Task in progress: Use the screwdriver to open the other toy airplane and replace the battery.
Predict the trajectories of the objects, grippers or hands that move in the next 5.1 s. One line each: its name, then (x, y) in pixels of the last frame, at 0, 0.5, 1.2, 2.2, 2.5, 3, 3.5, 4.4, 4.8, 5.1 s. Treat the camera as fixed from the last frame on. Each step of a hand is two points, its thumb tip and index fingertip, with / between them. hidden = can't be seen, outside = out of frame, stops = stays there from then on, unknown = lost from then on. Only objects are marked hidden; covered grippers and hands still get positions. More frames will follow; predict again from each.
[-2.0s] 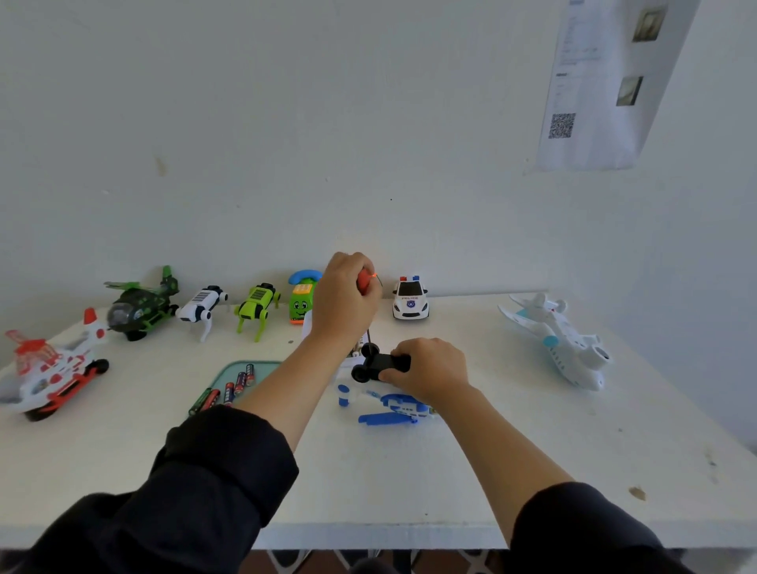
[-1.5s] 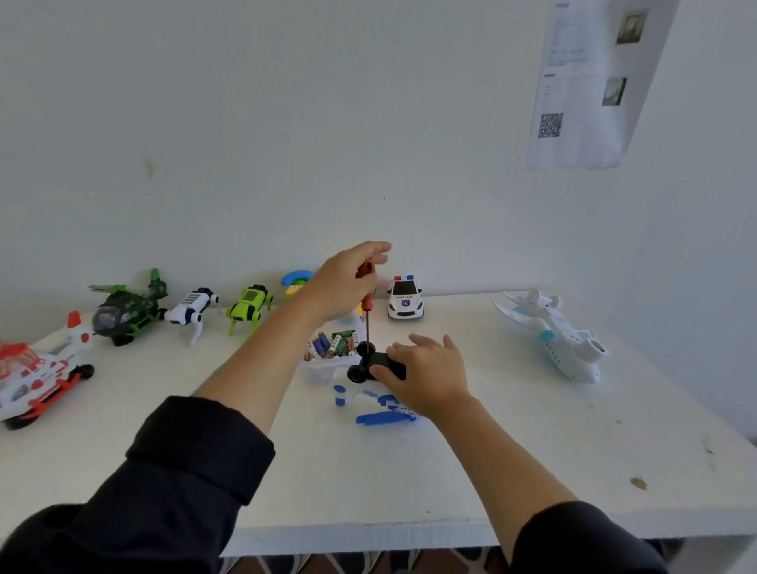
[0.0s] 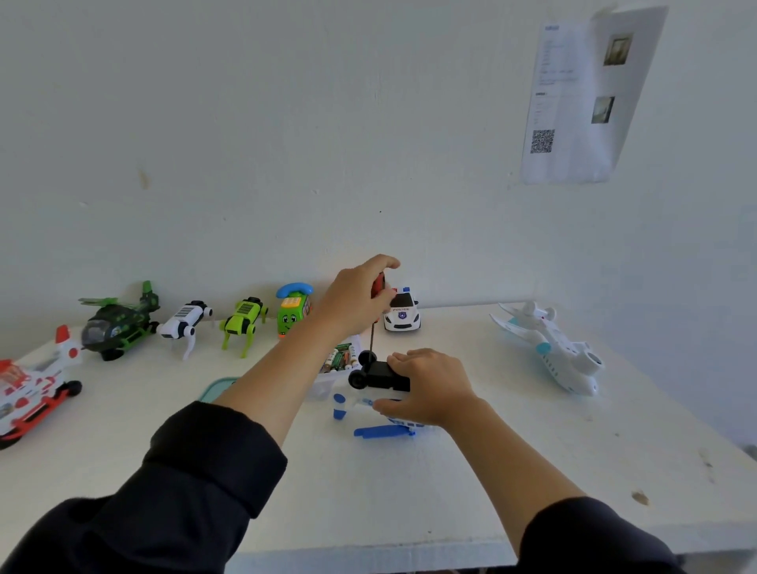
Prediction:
red-handled screwdriver: (375, 314) (376, 314) (367, 317) (365, 318) (366, 314) (350, 318) (350, 322) (343, 323) (358, 325) (336, 329)
left hand: (391, 288)/(399, 265) (390, 288)/(403, 271) (390, 284)/(377, 284) (373, 284)/(377, 275) (387, 285)/(372, 267) (352, 290)/(341, 286) (347, 296)/(338, 290) (328, 297)/(318, 286) (360, 315)/(358, 302) (333, 309)/(325, 304)
right hand: (371, 397)/(389, 371) (371, 396)/(392, 373) (370, 398)/(390, 371) (369, 393)/(391, 370) (370, 393)/(391, 372) (379, 372)/(388, 365) (378, 371)/(389, 363) (421, 372)/(423, 385) (411, 363)/(410, 380) (402, 358)/(410, 351)

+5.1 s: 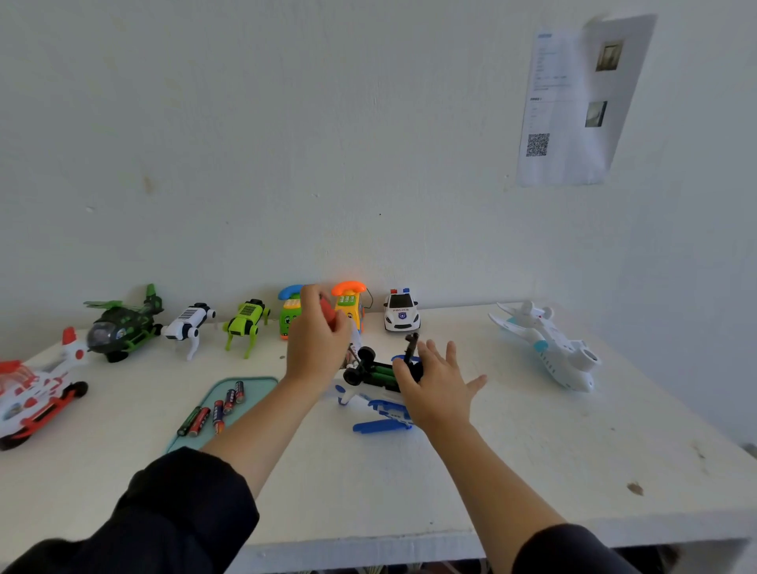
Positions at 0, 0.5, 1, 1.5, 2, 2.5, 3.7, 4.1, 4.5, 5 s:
red-handled screwdriver: (338, 328) (313, 340) (362, 359) (307, 332) (371, 327) (415, 321) (364, 350) (376, 356) (330, 319) (353, 318)
green battery: (382, 372) (382, 372) (382, 372) (382, 372) (382, 372) hidden hidden (394, 364) (344, 331) hidden
left hand: (335, 309)/(328, 303) (295, 336)/(291, 331) (374, 371)/(370, 363) (315, 315)/(320, 304) (363, 304)/(358, 303) (425, 323)/(423, 305) (376, 366)/(373, 364) (382, 358)/(376, 359) (341, 320)/(329, 309) (361, 286)/(349, 287)
right hand: (402, 356)/(410, 349) (406, 361)/(403, 370) (407, 360)/(408, 376) (401, 359)/(407, 374) (404, 369)/(401, 360) (401, 374)/(398, 369) (397, 371)/(396, 364) stops

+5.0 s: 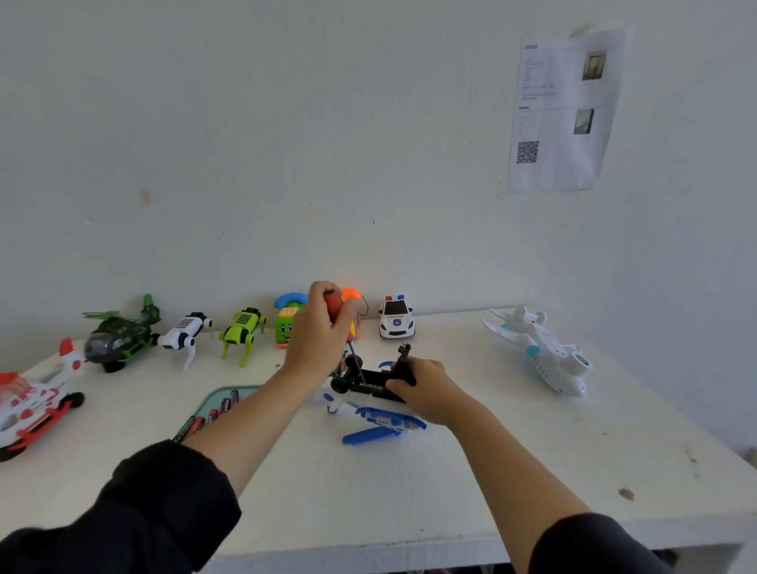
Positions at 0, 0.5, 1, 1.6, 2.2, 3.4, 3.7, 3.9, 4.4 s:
red-handled screwdriver: (343, 325) (352, 335) (362, 350) (306, 333) (324, 340) (263, 426) (279, 437) (289, 439) (289, 439)
blue and white toy helicopter with black underside: (377, 401) (378, 401) (379, 403) (377, 402) (379, 401) (371, 401) (358, 408) stops
left hand: (350, 295)/(339, 295) (371, 322)/(354, 320) (384, 342)/(368, 342) (314, 310)/(307, 326) (314, 310)/(317, 325) (265, 395)/(269, 391) (286, 400)/(278, 373) (260, 430)/(260, 423) (269, 415)/(285, 413)
right hand: (387, 377)/(389, 368) (388, 378)/(389, 369) (390, 379)/(388, 373) (388, 378)/(388, 369) (391, 378)/(390, 371) (379, 372)/(386, 369) (368, 381)/(378, 373) stops

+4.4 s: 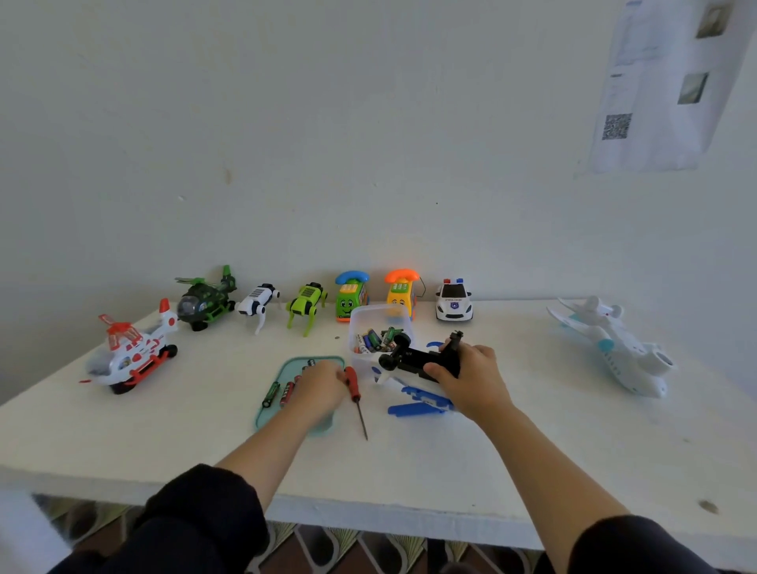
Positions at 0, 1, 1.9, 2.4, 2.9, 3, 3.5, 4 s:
red and blue battery: (298, 368) (298, 368) (298, 368) (298, 368) (305, 357) (306, 356) (311, 348) (397, 352)
left hand: (331, 380)/(345, 380) (306, 356)/(302, 344) (410, 354)/(403, 362) (421, 357)/(415, 361) (294, 370)/(304, 373) (288, 368)/(299, 369) (311, 357)/(307, 337) (395, 348)/(411, 346)

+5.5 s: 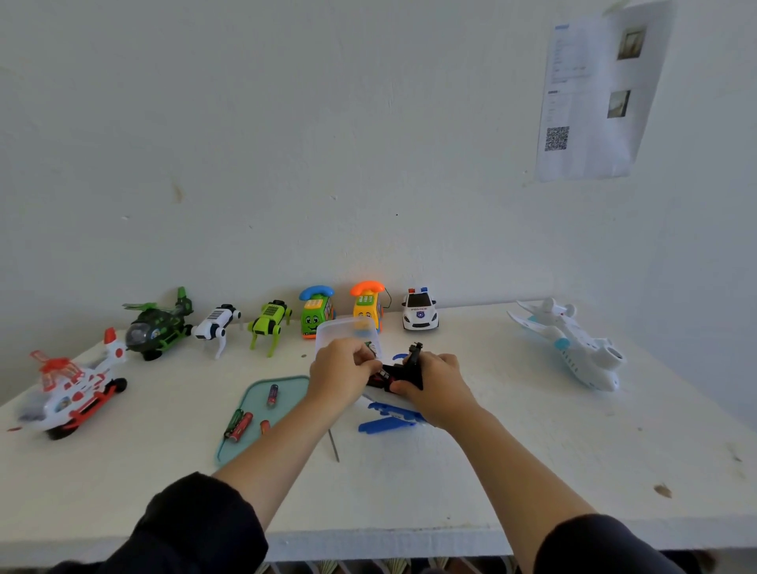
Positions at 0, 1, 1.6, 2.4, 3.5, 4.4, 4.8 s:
red-handled screwdriver: (331, 436) (331, 436) (331, 436) (331, 436) (325, 428) (334, 309) (339, 308)
red and blue battery: (273, 395) hidden (383, 350) (388, 368) hidden hidden hidden
left hand: (377, 358)/(375, 359) (267, 393)/(280, 398) (380, 353)/(383, 341) (379, 371)/(406, 355) (322, 398)/(316, 388) (330, 298)/(316, 283) (333, 298)/(320, 282)
right hand: (392, 377)/(403, 360) (392, 375)/(404, 359) (393, 375)/(403, 358) (393, 375)/(407, 356) (400, 365)/(374, 354) (392, 361)/(377, 350) (393, 361)/(378, 350)

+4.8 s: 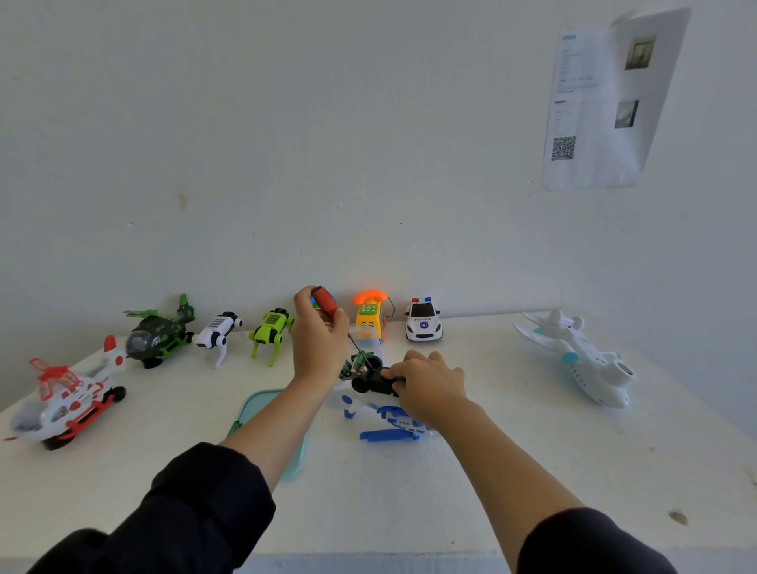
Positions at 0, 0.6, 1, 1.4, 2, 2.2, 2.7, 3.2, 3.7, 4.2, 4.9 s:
red-handled screwdriver: (341, 322) (348, 322) (378, 319) (369, 314) (362, 313) (363, 317) (359, 317) (356, 321) (358, 320) (363, 320) (364, 319)
left hand: (335, 309)/(322, 293) (343, 307)/(328, 288) (380, 305)/(373, 276) (371, 283)/(360, 283) (372, 282)/(375, 274) (388, 292)/(377, 274) (369, 285)/(370, 268) (368, 288)/(374, 283) (361, 285)/(378, 269) (367, 283)/(380, 267) (387, 285)/(376, 286)

